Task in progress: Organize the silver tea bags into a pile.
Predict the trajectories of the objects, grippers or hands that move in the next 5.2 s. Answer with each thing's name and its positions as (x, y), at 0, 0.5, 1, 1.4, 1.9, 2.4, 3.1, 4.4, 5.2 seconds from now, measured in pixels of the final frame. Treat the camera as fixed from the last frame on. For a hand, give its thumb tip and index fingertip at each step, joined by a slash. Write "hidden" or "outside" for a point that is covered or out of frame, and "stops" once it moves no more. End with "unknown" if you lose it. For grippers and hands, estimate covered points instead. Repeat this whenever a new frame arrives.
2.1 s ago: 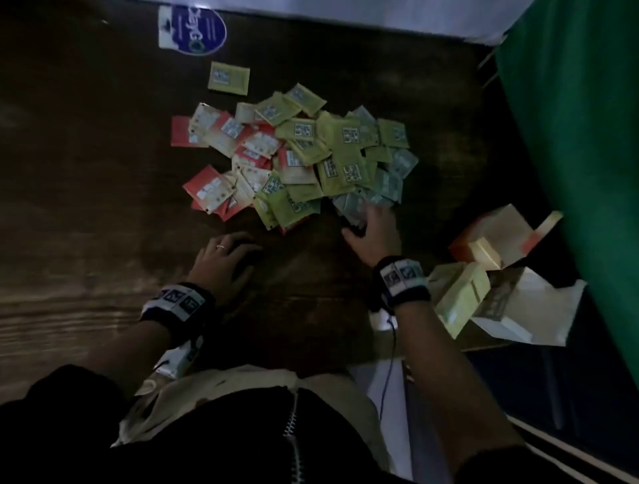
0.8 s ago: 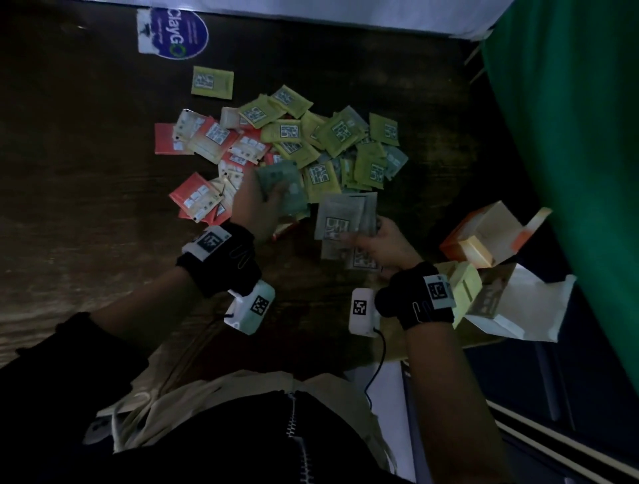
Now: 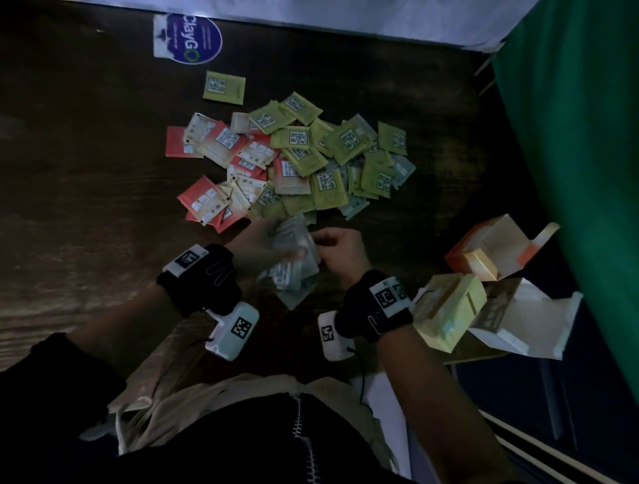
bunch of silver tea bags: (293, 259) (197, 273) stops
bunch of red and yellow tea bags: hidden hidden (300, 148) (331, 144) (299, 241) (289, 267) (289, 267) (273, 228) (317, 214)
bunch of red tea bags: (210, 202) (210, 196) (232, 171) (239, 135) (236, 137) (301, 199) (338, 215) (402, 249) (402, 249)
left hand: (309, 253)/(298, 225) (227, 252)/(218, 206) (249, 196)/(241, 158) (234, 156)/(240, 142) (242, 142)/(245, 147) (296, 200)/(301, 201) (332, 209)/(343, 195) (263, 229)/(263, 204) (305, 212)/(309, 202)
right hand: (305, 248)/(305, 239) (293, 223)/(318, 188) (293, 190)/(286, 153) (333, 149)/(335, 152) (308, 232)/(306, 234) (332, 183)/(331, 179) (335, 213)/(330, 208) (302, 238)/(300, 244) (346, 211)/(334, 212)

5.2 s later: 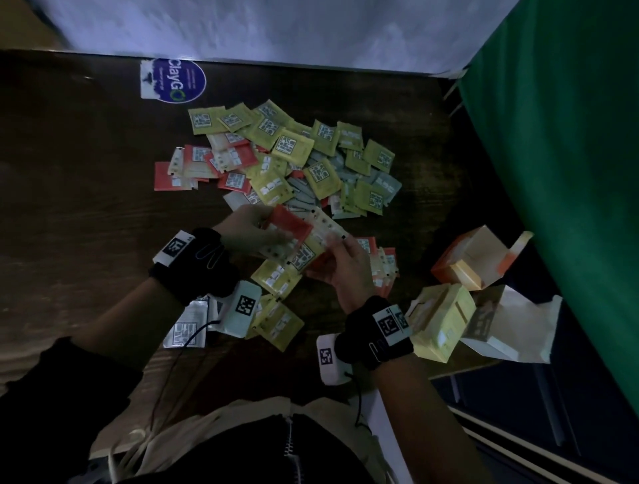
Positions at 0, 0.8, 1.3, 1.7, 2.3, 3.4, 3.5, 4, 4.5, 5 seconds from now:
bunch of silver tea bags: (190, 324) (190, 324) (183, 296) (179, 281) (175, 265) (157, 261) stops
bunch of red and yellow tea bags: (303, 237) (316, 247) (324, 247) (367, 247) (368, 247) hidden hidden hidden hidden hidden
bunch of yellow tea bags: (276, 319) (276, 319) (276, 319) (276, 319) (243, 297) (263, 305) stops
bunch of silver tea bags: hidden hidden hidden hidden hidden hidden hidden (359, 150) (341, 186) (422, 236)
left hand: (292, 236)/(295, 226) (301, 280)/(297, 248) (307, 291)/(303, 259) (229, 342)/(259, 264) (191, 283)/(198, 239) (263, 251)/(263, 218) (264, 250)/(263, 217) (262, 249)/(264, 219) (323, 195)/(313, 193) (364, 228)/(362, 239)
right hand: (331, 233)/(320, 234) (335, 229)/(333, 231) (344, 228)/(341, 230) (361, 247)/(404, 237) (249, 330)/(237, 291) (348, 173)/(352, 175) (346, 171)/(345, 179) (350, 164)/(362, 158) (330, 204)/(331, 200) (406, 235)/(408, 238)

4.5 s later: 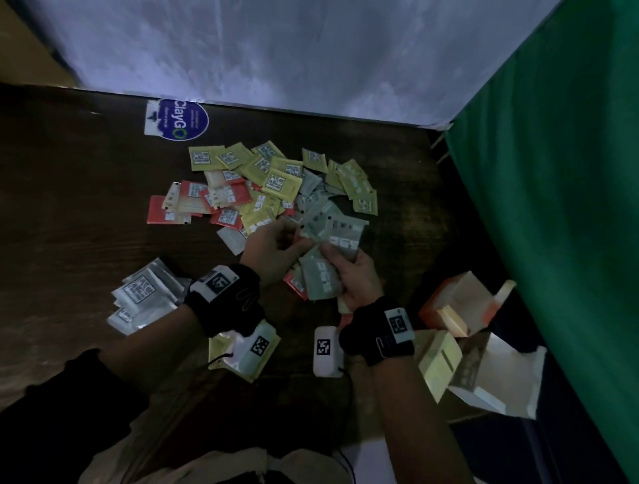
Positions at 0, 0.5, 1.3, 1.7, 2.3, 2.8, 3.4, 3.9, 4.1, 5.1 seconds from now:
bunch of silver tea bags: (327, 245) (399, 280) (309, 310) (196, 283) (163, 285) stops
yellow tea bag: (321, 240) (321, 240) (321, 240) (316, 260) (324, 254) (277, 282) (234, 269) (282, 324) (282, 327) hidden
silver tea bag: hidden (342, 260) (342, 260) (342, 260) (324, 278) (310, 292) (256, 282) (216, 274) stops
yellow tea bag: hidden hidden hidden hidden hidden (326, 270) (326, 270) (326, 270) (321, 270) (294, 327)
left hand: (314, 239)/(304, 236) (352, 272)/(350, 282) (331, 307)/(318, 284) (205, 287)/(181, 246) (266, 292)/(267, 270) (279, 266)/(281, 257) (228, 255)/(231, 246) (255, 348)/(261, 308) (255, 346)/(261, 310) (253, 355)/(261, 324)
right hand: (320, 247)/(321, 242) (394, 280)/(396, 283) (308, 328)/(306, 343) (319, 286)/(324, 277) (327, 255)/(329, 249) (312, 289)/(315, 287) (254, 272)/(256, 264) (300, 318)/(299, 310) (322, 274)/(331, 257) (365, 265)/(378, 252)

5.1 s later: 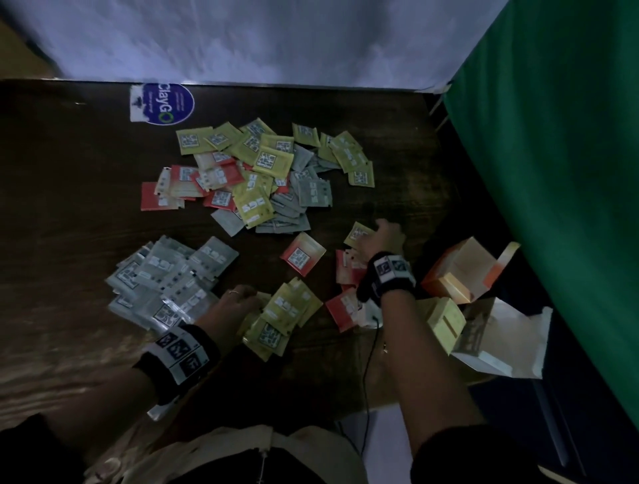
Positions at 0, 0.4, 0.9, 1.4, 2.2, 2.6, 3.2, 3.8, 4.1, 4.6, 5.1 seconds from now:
bunch of red tea bags: (349, 294) (349, 294) (359, 269) (383, 215) (388, 230) stops
red tea bag: (303, 254) (303, 254) (303, 254) (304, 253) (327, 248) hidden hidden (354, 231) stops
yellow tea bag: (359, 237) (331, 239) hidden hidden hidden hidden hidden hidden hidden hidden hidden
bunch of silver tea bags: hidden hidden (313, 189) (313, 189) (313, 189) (310, 188) (309, 188) (260, 231) (190, 248) (199, 251) hidden
stack of silver tea bags: hidden hidden (284, 212) (284, 212) (284, 212) (284, 212) (284, 212) (284, 212) (283, 208) (270, 210) (289, 228)
left hand: (254, 332)/(261, 302) (263, 328)/(261, 275) (230, 301)/(239, 270) (284, 283)/(292, 258) (275, 280)/(288, 260) (259, 318)/(274, 287) (275, 277)/(285, 257) (259, 226)/(246, 197) (181, 251)/(188, 229) (188, 261)/(194, 242) (229, 232)/(218, 211)
right hand: (363, 238)/(376, 225) (336, 236)/(334, 235) (333, 317)/(352, 268) (360, 251)/(374, 216) (312, 260)/(321, 238) (295, 209)/(327, 178) (310, 208)/(312, 210) (287, 247)/(303, 226) (271, 237)/(300, 180) (263, 225)/(288, 199) (288, 238)/(302, 225)

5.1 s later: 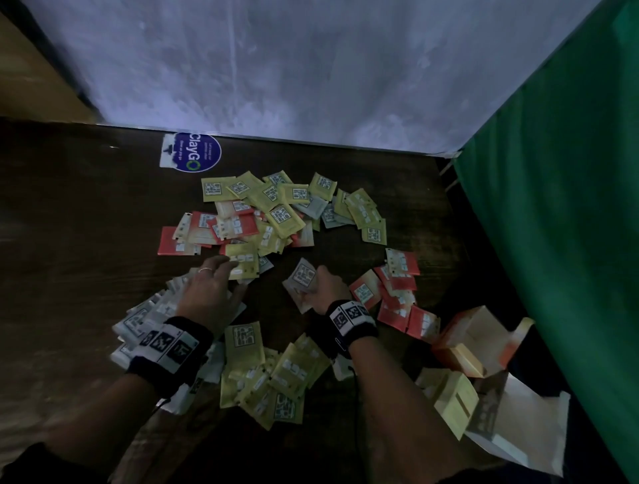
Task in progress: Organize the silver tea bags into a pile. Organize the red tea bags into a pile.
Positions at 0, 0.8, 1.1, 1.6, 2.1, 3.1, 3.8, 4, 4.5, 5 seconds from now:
bunch of yellow tea bags: (270, 377) (270, 377) (258, 381) (295, 361) (295, 370) stops
stack of silver tea bags: (302, 283) (276, 294) (199, 298) (204, 301) (202, 313) hidden hidden hidden hidden hidden
bunch of red tea bags: (190, 234) (190, 234) (190, 234) (190, 234) (197, 229) (269, 242) (393, 284) (391, 278) (395, 285) (395, 285)
small bunch of red tea bags: hidden hidden hidden hidden hidden hidden (242, 210) (243, 211) (242, 215) (316, 267)
left hand: (243, 287)/(235, 264) (270, 305)/(272, 298) (181, 305)/(173, 281) (206, 332)/(213, 295) (239, 224)/(197, 204) (273, 238)/(273, 221) (260, 240)/(243, 220) (261, 230)/(218, 209) (245, 217)/(241, 205) (309, 282)/(316, 260)
right hand: (299, 293)/(315, 280) (270, 316)/(295, 265) (254, 377)/(266, 323) (270, 380)/(263, 350) (307, 316)/(305, 306) (298, 243)/(295, 244) (398, 283)/(405, 283) (394, 276)/(415, 270) (343, 287)/(355, 273) (330, 247)/(316, 251)

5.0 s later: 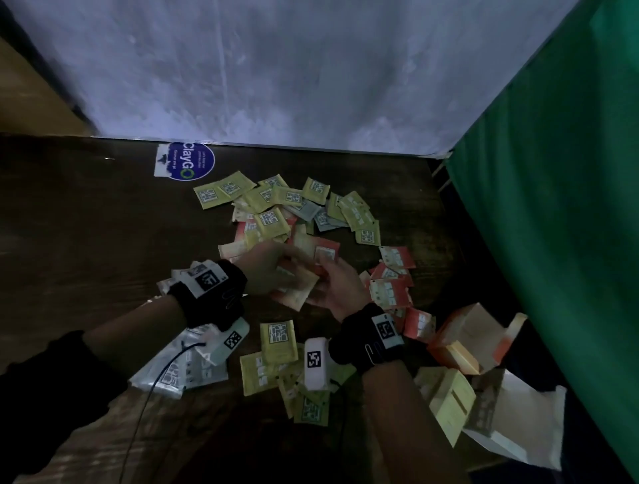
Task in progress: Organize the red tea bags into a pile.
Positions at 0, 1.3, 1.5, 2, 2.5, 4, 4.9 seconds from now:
bunch of yellow tea bags: (288, 373) (288, 373) (288, 373) (288, 373) (288, 373) (285, 386) (272, 399)
small bunch of red tea bags: (305, 267) (366, 316) stops
yellow tea bag: hidden (329, 264) (347, 272) (343, 280) (320, 288) hidden hidden
small bunch of yellow tea bags: (268, 225) (268, 225) (274, 235) (273, 226) (309, 283) (290, 380) (275, 395)
left hand: (301, 283)/(309, 262) (314, 240)/(312, 243) (262, 267)/(283, 215) (275, 236)/(279, 221) (320, 261)/(317, 264) (250, 417)/(294, 342) (266, 294)/(267, 264)
right hand: (321, 249)/(309, 253) (331, 273)/(331, 268) (352, 281)/(349, 277) (348, 289)/(345, 291) (317, 282)/(313, 296) (289, 424)/(321, 375) (311, 328)/(318, 309)

